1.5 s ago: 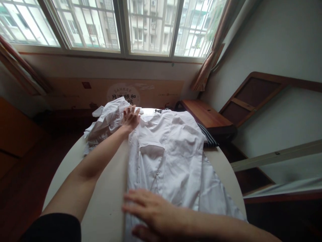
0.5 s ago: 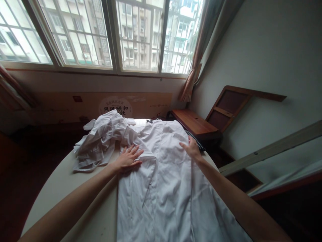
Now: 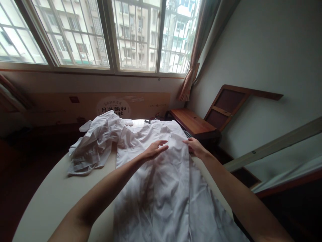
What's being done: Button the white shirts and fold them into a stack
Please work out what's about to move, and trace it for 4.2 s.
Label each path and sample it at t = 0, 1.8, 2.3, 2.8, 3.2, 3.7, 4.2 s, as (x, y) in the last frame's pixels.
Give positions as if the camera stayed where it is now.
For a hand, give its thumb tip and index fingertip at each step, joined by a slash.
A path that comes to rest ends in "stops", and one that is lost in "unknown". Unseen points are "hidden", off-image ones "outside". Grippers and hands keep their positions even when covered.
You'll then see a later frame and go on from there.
white button-up shirt: (158, 178) (146, 180) (144, 172) (145, 173) (143, 173) (144, 168) (143, 175)
left hand: (168, 146)/(168, 142) (143, 152)/(146, 141) (143, 135)/(146, 129) (149, 132)/(148, 129) (132, 125)/(126, 126) (131, 121)/(128, 119) (146, 150)/(144, 140)

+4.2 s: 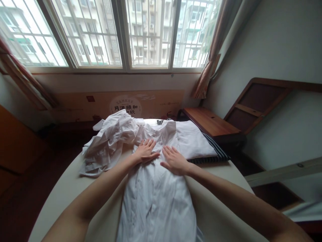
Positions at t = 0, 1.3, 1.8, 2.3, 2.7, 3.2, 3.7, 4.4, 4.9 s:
white button-up shirt: (156, 183) (155, 205) (155, 218) outside (153, 220) (156, 217) (152, 217) (151, 224) (150, 232)
right hand: (160, 165)/(161, 151) outside outside outside (184, 161)/(187, 150) (177, 227)/(176, 191) (160, 175)/(163, 158) (192, 223)/(191, 195) (183, 209)/(173, 173)

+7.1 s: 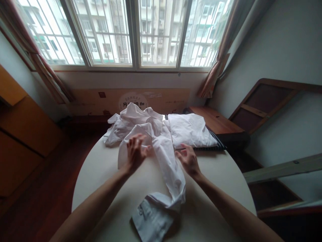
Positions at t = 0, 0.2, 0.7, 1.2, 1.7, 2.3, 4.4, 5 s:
white button-up shirt: (148, 134) (148, 135) (149, 149) (152, 167) (150, 171) (160, 167) (162, 140) (157, 151)
left hand: (151, 151)/(150, 145) (138, 143)/(135, 139) (143, 190)/(139, 194) unknown
right hand: (177, 152)/(180, 145) (166, 167)/(168, 151) (200, 179)/(197, 181) (177, 174)/(173, 164) (176, 170)/(175, 168) (196, 154)/(189, 150) (193, 110)/(189, 112) (185, 150)/(189, 140)

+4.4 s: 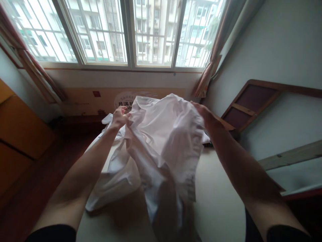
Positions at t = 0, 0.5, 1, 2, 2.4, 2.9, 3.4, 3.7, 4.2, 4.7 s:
white button-up shirt: (158, 138) (154, 148) (155, 145) (154, 145) (155, 156) (154, 160) (155, 173) (154, 174) (157, 153) (154, 153)
left hand: (130, 115)/(127, 108) (138, 164)/(132, 144) (102, 126)/(105, 124) (154, 163)/(153, 166) (132, 176)/(131, 175) (145, 133)/(139, 128) (134, 144)/(136, 142) (144, 138)/(140, 136) (134, 114)/(133, 115) (152, 157)/(150, 151)
right hand: (187, 109)/(184, 110) (180, 147)/(184, 137) (215, 116)/(212, 112) (182, 165)/(181, 153) (202, 195)/(196, 197) (176, 126)/(180, 118) (183, 151)/(181, 148) (178, 141)/(184, 138) (192, 114)/(188, 112) (182, 141)/(182, 133)

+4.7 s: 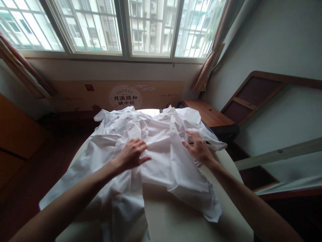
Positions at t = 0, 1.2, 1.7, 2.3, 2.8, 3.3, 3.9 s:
white button-up shirt: (153, 155) (148, 156) (148, 155) (148, 151) (151, 145) (160, 166) (157, 174)
left hand: (151, 159)/(149, 152) (136, 203)/(136, 205) (110, 133)/(112, 131) (125, 195)/(123, 193) (121, 149)/(122, 152) unknown
right hand: (184, 141)/(184, 131) (204, 159)/(200, 149) (173, 189)/(167, 179) (184, 160)/(185, 158) (175, 171)/(169, 164) outside outside/(184, 233)

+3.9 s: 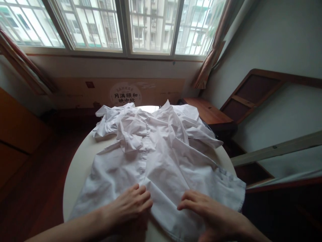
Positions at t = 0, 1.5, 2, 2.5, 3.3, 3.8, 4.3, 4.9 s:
white button-up shirt: (156, 165) (163, 167) (154, 167) (152, 163) (149, 164) (146, 166) (146, 164) (149, 165)
left hand: (148, 228)/(148, 212) (168, 186)/(173, 168) (159, 165)/(154, 146) (147, 153)/(146, 149) (127, 146)/(136, 132) (139, 145)/(133, 131) (92, 115)/(82, 109) (147, 147)/(148, 146)
right hand: outside/(179, 213) (224, 176)/(233, 182) outside/(144, 233) (168, 175)/(160, 163) (148, 137)/(150, 131) (147, 124)/(137, 126) (162, 132)/(162, 124) (155, 158)/(155, 158)

